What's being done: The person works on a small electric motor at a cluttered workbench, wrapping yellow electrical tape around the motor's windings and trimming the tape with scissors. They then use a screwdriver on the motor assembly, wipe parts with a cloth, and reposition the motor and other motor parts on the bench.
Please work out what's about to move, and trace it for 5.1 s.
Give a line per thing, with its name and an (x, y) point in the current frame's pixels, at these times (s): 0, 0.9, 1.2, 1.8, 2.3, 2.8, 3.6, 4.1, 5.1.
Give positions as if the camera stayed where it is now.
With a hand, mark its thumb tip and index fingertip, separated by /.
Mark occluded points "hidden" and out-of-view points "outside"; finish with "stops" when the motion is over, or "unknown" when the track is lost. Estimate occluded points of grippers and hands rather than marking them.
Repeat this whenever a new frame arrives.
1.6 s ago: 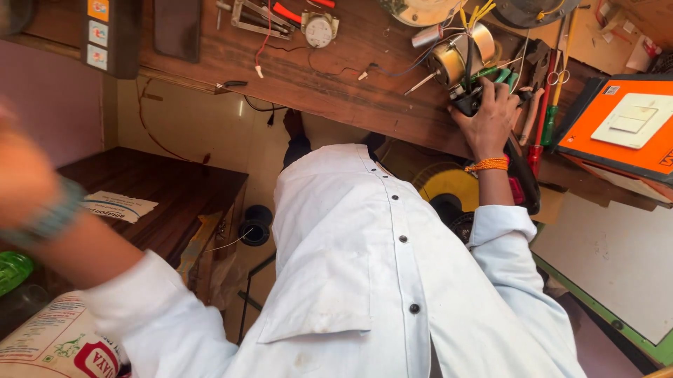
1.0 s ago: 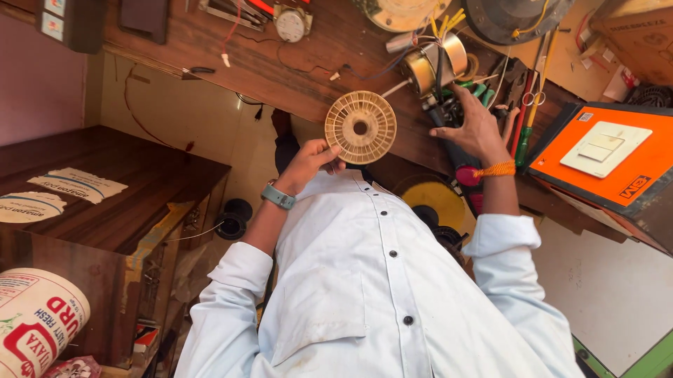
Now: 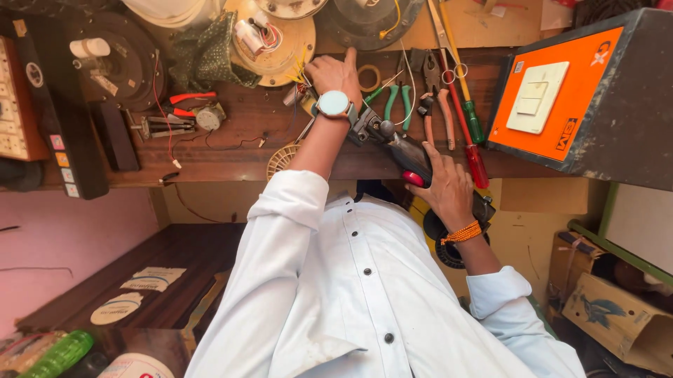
brass fan motor with black stand arm: (368, 124) (375, 136) (356, 168) (368, 174) (374, 168) (359, 174) (357, 129) (361, 139) (361, 144)
left hand: (349, 83)/(346, 51) (356, 91)/(312, 46) (324, 164)/(260, 144) (336, 164)/(279, 150) (338, 171)/(272, 162) (331, 182)/(277, 175) (327, 137)/(281, 137) (331, 142)/(290, 112) (342, 127)/(306, 93)
right hand: (408, 189)/(428, 141) (446, 214)/(467, 148) (486, 225)/(486, 156) (490, 235)/(490, 160) (533, 204)/(543, 151) (493, 174)/(470, 155) (492, 140)/(475, 110) (459, 165)/(463, 138) (410, 183)/(412, 129)

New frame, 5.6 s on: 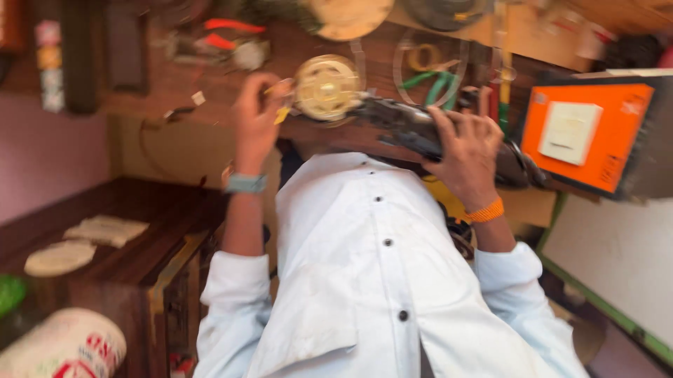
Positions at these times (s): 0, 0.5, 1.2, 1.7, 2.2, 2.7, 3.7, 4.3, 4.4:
brass fan motor with black stand arm: (384, 113) (389, 93) (426, 75) (410, 76) (404, 76) stops
small round silver motor with wires: (249, 55) (249, 55) (249, 55) (258, 50) (234, 54) (259, 101) (422, 123) (425, 125) (422, 118)
dark green dotted cloth: (276, 11) (276, 11) (276, 11) (276, 11) (276, 11) (276, 11) outside outside outside
left hand: (283, 87)/(277, 85) (286, 115)/(270, 102) (289, 107)/(284, 100) (276, 47)/(270, 18) (235, 54)/(238, 49) (288, 116)/(286, 97) (300, 13)/outside outside outside
right hand: (424, 158)/(431, 105) (428, 122)/(432, 74) (362, 97)/(355, 51) (408, 91)/(409, 84) (416, 122)/(411, 117) (374, 147)/(373, 120) (422, 135)/(440, 95) (427, 139)/(454, 99) (425, 136)/(455, 94)

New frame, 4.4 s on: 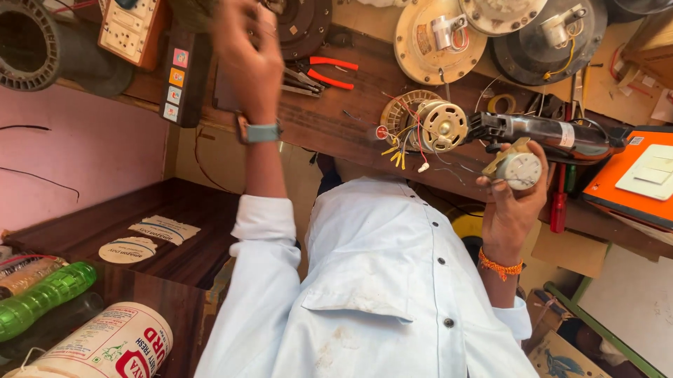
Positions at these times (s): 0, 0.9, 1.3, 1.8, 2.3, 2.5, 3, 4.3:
small round silver motor with wires: (519, 170) (524, 168) (527, 169) (533, 160) (548, 171) (551, 175) (548, 169) (568, 170)
dark green dotted cloth: (195, 15) (207, 1) stops
left hand: (265, 17)/(256, 15) (331, 47)/outside (314, 66)/(329, 34) (334, 41)/(341, 19) (339, 35)/(341, 19) (340, 48)/(347, 22) (348, 55)/(353, 44) (356, 21)/(338, 4)
right hand: (502, 181)/(529, 144) (502, 175)/(538, 146) (498, 180)/(529, 152) (500, 173)/(531, 141) (507, 181)/(538, 157) (511, 184)/(540, 161) (502, 181)/(536, 157) (511, 186)/(545, 163)

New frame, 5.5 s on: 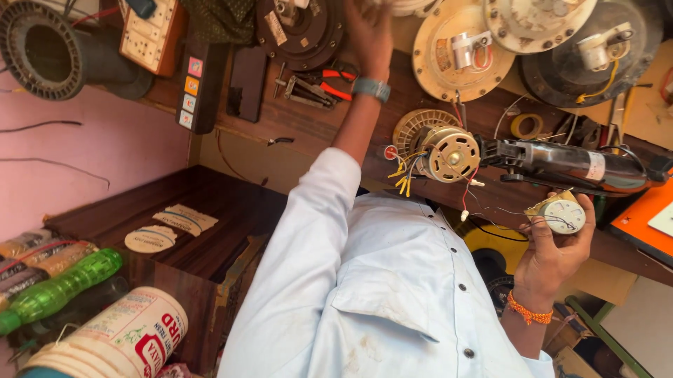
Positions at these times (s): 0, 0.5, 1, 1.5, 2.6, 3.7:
small round silver motor with wires: (563, 215) (491, 204) (477, 182) stops
long yellow screwdriver with green handle: (650, 156) (650, 156) (650, 156) (661, 223) (520, 264) (358, 148)
right hand: (537, 214)/(578, 196) (466, 205)/(497, 196) (546, 220)/(548, 216) (569, 212)/(585, 207) (514, 288)/(525, 278) (388, 150)/(395, 141)

